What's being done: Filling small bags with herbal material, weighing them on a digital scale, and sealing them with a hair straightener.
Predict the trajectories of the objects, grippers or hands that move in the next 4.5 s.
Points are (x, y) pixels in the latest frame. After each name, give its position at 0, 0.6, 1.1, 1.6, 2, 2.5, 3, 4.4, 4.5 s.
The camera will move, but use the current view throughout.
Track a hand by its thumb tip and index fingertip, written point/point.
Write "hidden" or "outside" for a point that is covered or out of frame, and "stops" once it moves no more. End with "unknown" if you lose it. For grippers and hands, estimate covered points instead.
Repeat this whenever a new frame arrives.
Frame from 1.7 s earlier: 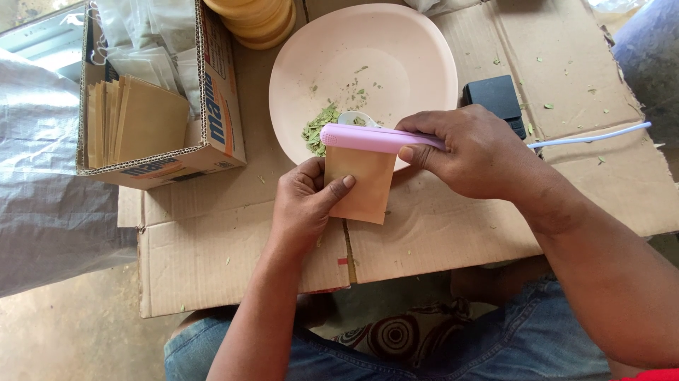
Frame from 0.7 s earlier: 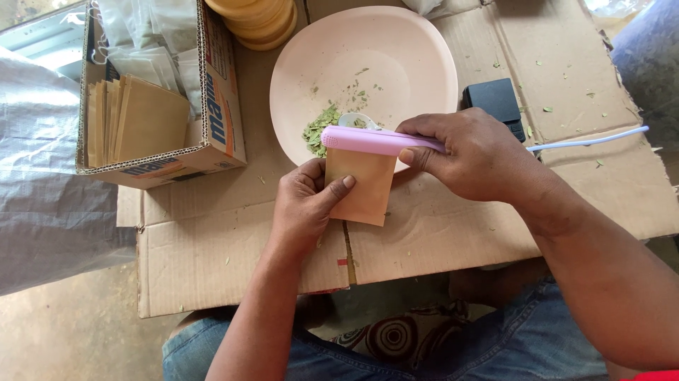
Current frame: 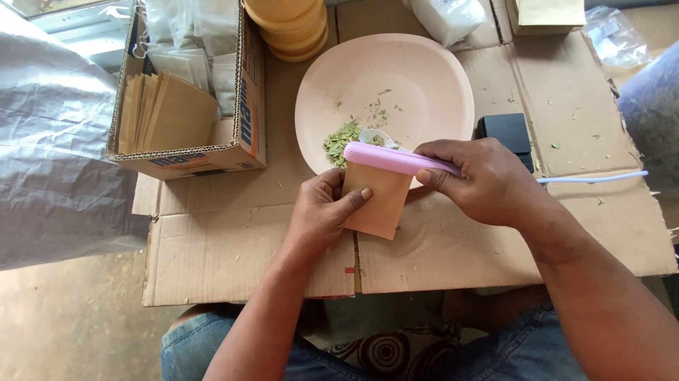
left hand: (372, 188)/(366, 180) (371, 188)/(366, 182) (368, 187)/(365, 183) (367, 186)/(365, 184) (365, 186)/(364, 185) (365, 183)/(367, 185) (365, 183)/(367, 184) (358, 179)/(365, 191) (356, 179)/(362, 192)

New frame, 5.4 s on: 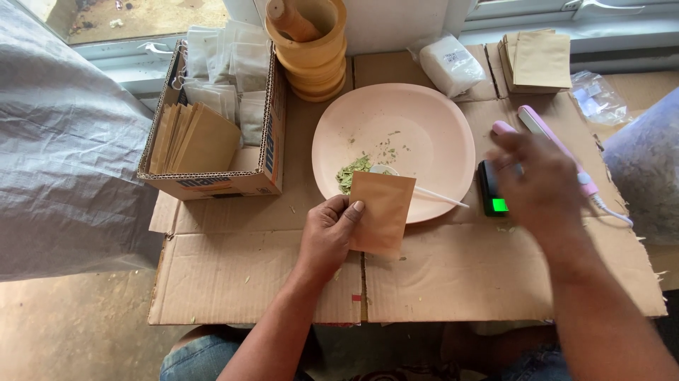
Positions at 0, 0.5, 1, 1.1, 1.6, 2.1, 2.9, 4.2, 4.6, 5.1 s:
brown paper pouch: (380, 214) (370, 200) (379, 225) (380, 224) (338, 171) (165, 109) (191, 133) hidden hidden hidden
left hand: (361, 202)/(367, 213) (350, 192)/(358, 191) (357, 204)/(352, 188) (356, 207)/(353, 189) (292, 170)/(291, 165) (136, 132)/(136, 137) (174, 152)/(175, 140) (221, 131)/(232, 120) (214, 138)/(224, 128) (212, 138)/(224, 134)
right hand: (497, 153)/(504, 140) (395, 220)/(390, 214) (406, 210)/(393, 205) (408, 205)/(396, 198) (418, 191)/(422, 166) (379, 230)/(373, 213) (342, 292)/(335, 286) stops

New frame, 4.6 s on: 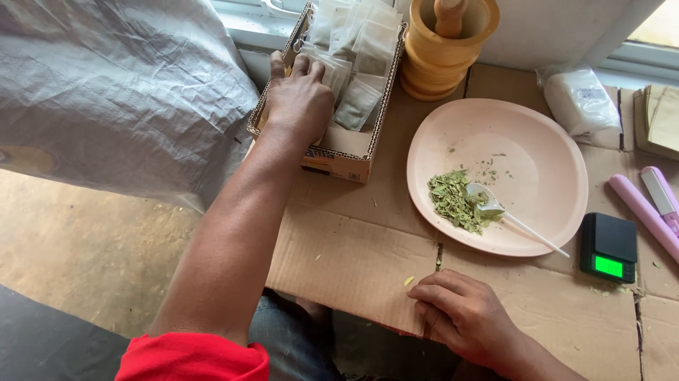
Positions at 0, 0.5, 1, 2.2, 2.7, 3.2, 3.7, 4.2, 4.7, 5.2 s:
white tea bag with herbs: hidden hidden hidden hidden (375, 63) (388, 45) (495, 196) (508, 218) (497, 231) (480, 232)
left hand: (313, 109)/(323, 101) (312, 109)/(322, 107) (306, 112)/(327, 107) (371, 78)/(378, 76) (351, 65)/(367, 65) (367, 27)/(395, 0) (516, 200)/(530, 161) (534, 235)/(533, 180) (492, 242)/(490, 214) (494, 248)/(486, 211)
right hand: (416, 302)/(411, 293) (416, 302)/(410, 294) (414, 303)/(409, 293) (419, 302)/(413, 295) (419, 302)/(414, 295) (425, 300)/(417, 291) (534, 238)/(557, 205) (540, 226)/(545, 214) (528, 226)/(539, 211) (538, 230)/(548, 209)

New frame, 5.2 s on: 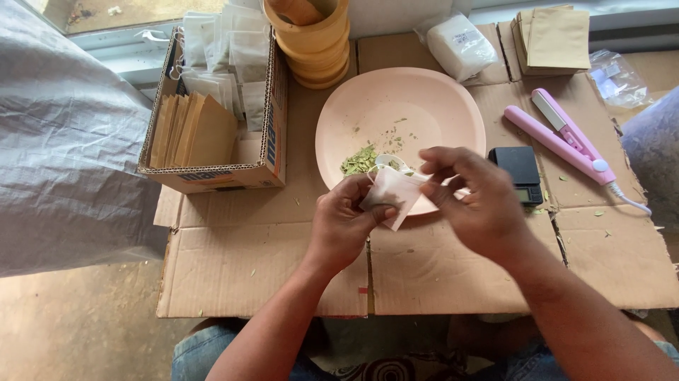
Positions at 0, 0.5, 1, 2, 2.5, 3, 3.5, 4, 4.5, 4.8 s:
white tea bag with herbs: (392, 197) (378, 183) (377, 184) (384, 189) (389, 197) (516, 145) (513, 156) stops
left hand: (397, 209)/(383, 177) (380, 198)/(367, 170) (379, 201)/(365, 173) (384, 201)/(376, 176) (389, 201)/(383, 177) (365, 185)/(358, 163) (358, 182)/(351, 159) stops
right hand: (425, 180)/(426, 159) (557, 179)/(542, 169) (552, 180)/(539, 175) (438, 184)/(434, 170) (409, 187)/(412, 183) (539, 127)/(535, 117) (563, 117)/(562, 100) (568, 116)/(568, 103) (561, 117)/(562, 108) (542, 132)/(547, 125)

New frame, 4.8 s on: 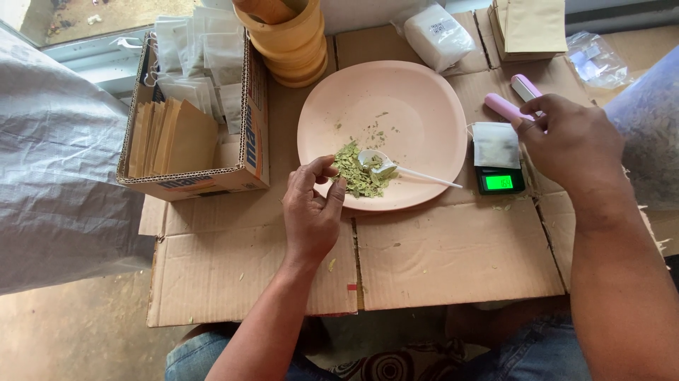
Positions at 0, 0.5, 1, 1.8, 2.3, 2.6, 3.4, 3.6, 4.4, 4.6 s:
white tea bag with herbs: (495, 145) (494, 144) (447, 119) (344, 156) (351, 155) (346, 156) (351, 163) (354, 163) (366, 158) (366, 156)
left hand: (341, 182)/(334, 161) (341, 182)/(334, 161) (362, 188)/(350, 160) (343, 168)/(331, 150) (339, 160)/(328, 134) (333, 156)/(322, 133) (333, 149)/(336, 137) (341, 149)/(345, 135) (347, 149)/(376, 130) (348, 146)/(376, 125)
right hand: (522, 119)/(528, 112) (507, 122)/(516, 110) (470, 114)/(476, 87) (365, 153)/(376, 125) (375, 147)/(376, 125) (381, 150)/(372, 130) (372, 151)/(366, 149) (375, 148)/(367, 143) (374, 138)/(376, 134) (374, 138)/(377, 137)

